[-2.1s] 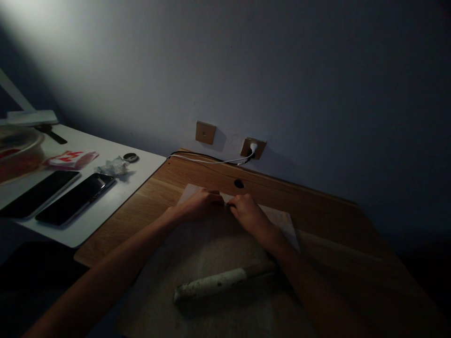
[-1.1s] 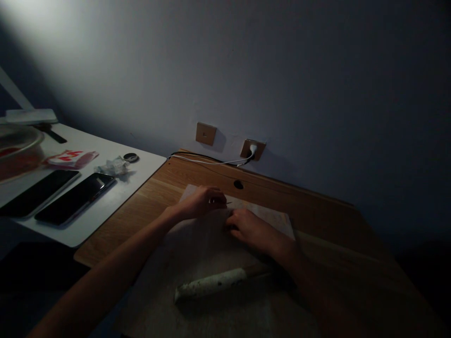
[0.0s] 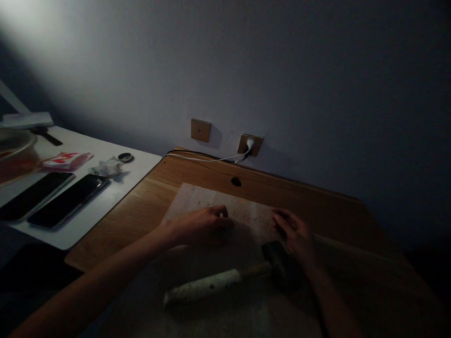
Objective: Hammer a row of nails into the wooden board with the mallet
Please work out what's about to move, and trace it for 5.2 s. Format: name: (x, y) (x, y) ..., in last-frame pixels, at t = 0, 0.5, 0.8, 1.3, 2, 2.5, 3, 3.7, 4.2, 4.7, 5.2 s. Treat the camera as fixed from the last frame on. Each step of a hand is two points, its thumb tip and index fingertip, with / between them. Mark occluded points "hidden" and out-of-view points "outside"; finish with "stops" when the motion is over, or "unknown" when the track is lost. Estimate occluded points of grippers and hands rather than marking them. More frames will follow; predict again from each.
mallet with white handle: (233, 276) (233, 276) (233, 276) (233, 276) (236, 254) (251, 247) stops
wooden board: (211, 258) (211, 258) (211, 258) (211, 258) (211, 258) (211, 258) (211, 258) (162, 243) (174, 243) (246, 265) (238, 262)
left hand: (223, 238)/(235, 230) (225, 244)/(234, 236) (224, 240)/(231, 239) (222, 238)/(229, 240) (224, 238)/(230, 239) (211, 230)/(217, 227) (176, 277)/(186, 259) (111, 227)/(119, 222) (121, 222)/(122, 218) (184, 240)/(190, 234) (243, 225)/(247, 222)
right hand: (273, 214)/(271, 211) (271, 215)/(269, 213) (270, 216)/(267, 214) (281, 290)/(263, 231) (262, 231)/(263, 211) (286, 216)/(286, 211) (277, 217)/(276, 214) (223, 205)/(223, 194) (236, 214)/(227, 197) (308, 230)/(304, 219) (296, 219)/(288, 209)

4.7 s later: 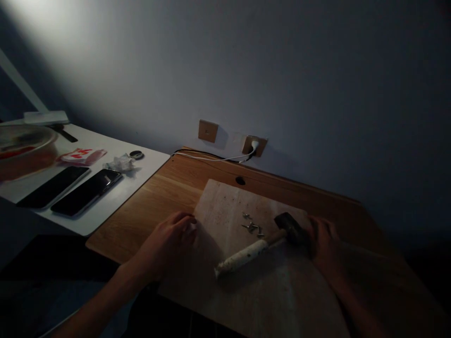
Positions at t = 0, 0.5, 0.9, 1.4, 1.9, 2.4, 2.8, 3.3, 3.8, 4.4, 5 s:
mallet with white handle: (261, 245) (261, 245) (261, 245) (261, 245) (261, 245) (255, 224) (265, 235) (280, 243) stops
wooden board: (251, 253) (240, 253) (233, 246) stops
bunch of small nails: (252, 226) (252, 226) (251, 217) (251, 207) (250, 199) stops
left hand: (193, 230)/(199, 226) (248, 219)/(252, 217) (232, 202)/(238, 194) (229, 203)/(238, 199) (237, 213)/(237, 214) stops
right hand: (308, 227)/(304, 216) (297, 216)/(290, 207) (298, 210)/(293, 213) (296, 211)/(297, 206) (291, 214)/(292, 209) (270, 226)/(278, 207) (275, 224)/(281, 205) (278, 223)/(282, 207) (276, 222)/(278, 209) stops

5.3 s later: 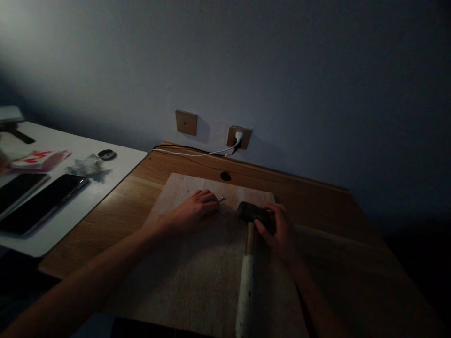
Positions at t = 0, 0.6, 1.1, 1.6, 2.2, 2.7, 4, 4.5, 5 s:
mallet with white handle: (248, 261) (247, 261) (247, 259) (245, 261) (267, 270) (281, 250) (278, 247) stops
left hand: (217, 214)/(219, 216) (215, 210)/(220, 211) (216, 214)/(225, 210) (218, 220)/(224, 220) (218, 216)/(220, 219) (216, 203)/(219, 204) (248, 200)/(257, 200) (249, 204)/(258, 205) (249, 201)/(257, 201)
right hand: (256, 219)/(262, 210) (259, 220)/(261, 209) (260, 218)/(261, 208) (255, 241)/(251, 229) (261, 246)/(252, 255) (269, 241)/(270, 229) (268, 239)/(267, 234) (269, 238)/(268, 230) (269, 238)/(270, 231)

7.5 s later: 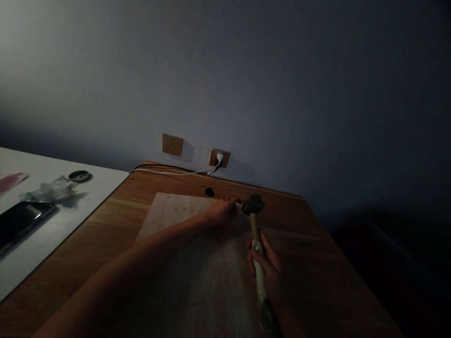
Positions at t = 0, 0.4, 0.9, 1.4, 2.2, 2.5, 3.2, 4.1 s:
mallet with white handle: (257, 247) (258, 247) (259, 246) (267, 241) (268, 239) (266, 239) (269, 238) (267, 242)
left hand: (233, 215)/(241, 206) (232, 215)/(240, 206) (233, 216)/(241, 206) (233, 216)/(239, 208) (233, 215)/(242, 204) (233, 215)/(242, 204) (234, 215)/(242, 204) (229, 196)/(235, 192)
right hand: (251, 246)/(252, 229) (253, 244)/(249, 236) (253, 238)/(250, 244) (261, 240)/(258, 240) (255, 227)/(255, 231) (256, 228)/(254, 230) (255, 223)/(253, 227) (256, 224)/(253, 227)

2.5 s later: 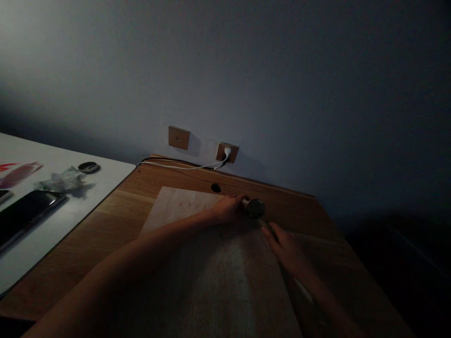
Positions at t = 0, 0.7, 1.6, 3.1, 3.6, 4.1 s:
mallet with white handle: (275, 240) (278, 240) (275, 243) (272, 241) (276, 240) (262, 238)
left hand: (240, 212)/(249, 202) (241, 213)/(250, 202) (237, 193)/(243, 189) (228, 210)/(235, 212) (229, 210)/(240, 202) (229, 210)/(238, 198)
right hand: (264, 229)/(262, 230) (264, 224)/(261, 227) (264, 224)/(260, 226) (260, 224)/(259, 223) (264, 221)/(259, 223) (250, 222)/(246, 224)

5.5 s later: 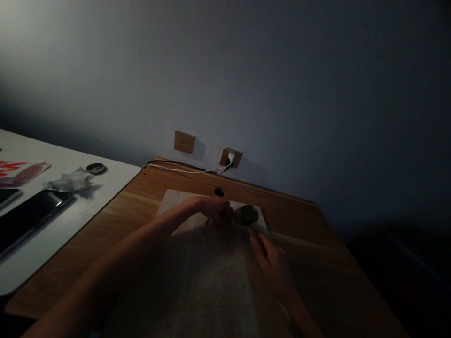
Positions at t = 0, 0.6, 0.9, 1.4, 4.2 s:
mallet with white handle: (264, 250) (269, 250) (268, 251) (265, 251) (257, 238)
left hand: (220, 226)/(227, 227) (224, 210)/(226, 213) (223, 211)/(225, 215) (225, 213)/(228, 217) (222, 214)/(225, 212)
right hand: (253, 237)/(248, 237) (259, 237)/(254, 238) (256, 238)/(251, 239) (253, 239)/(249, 243) (244, 224)/(240, 226)

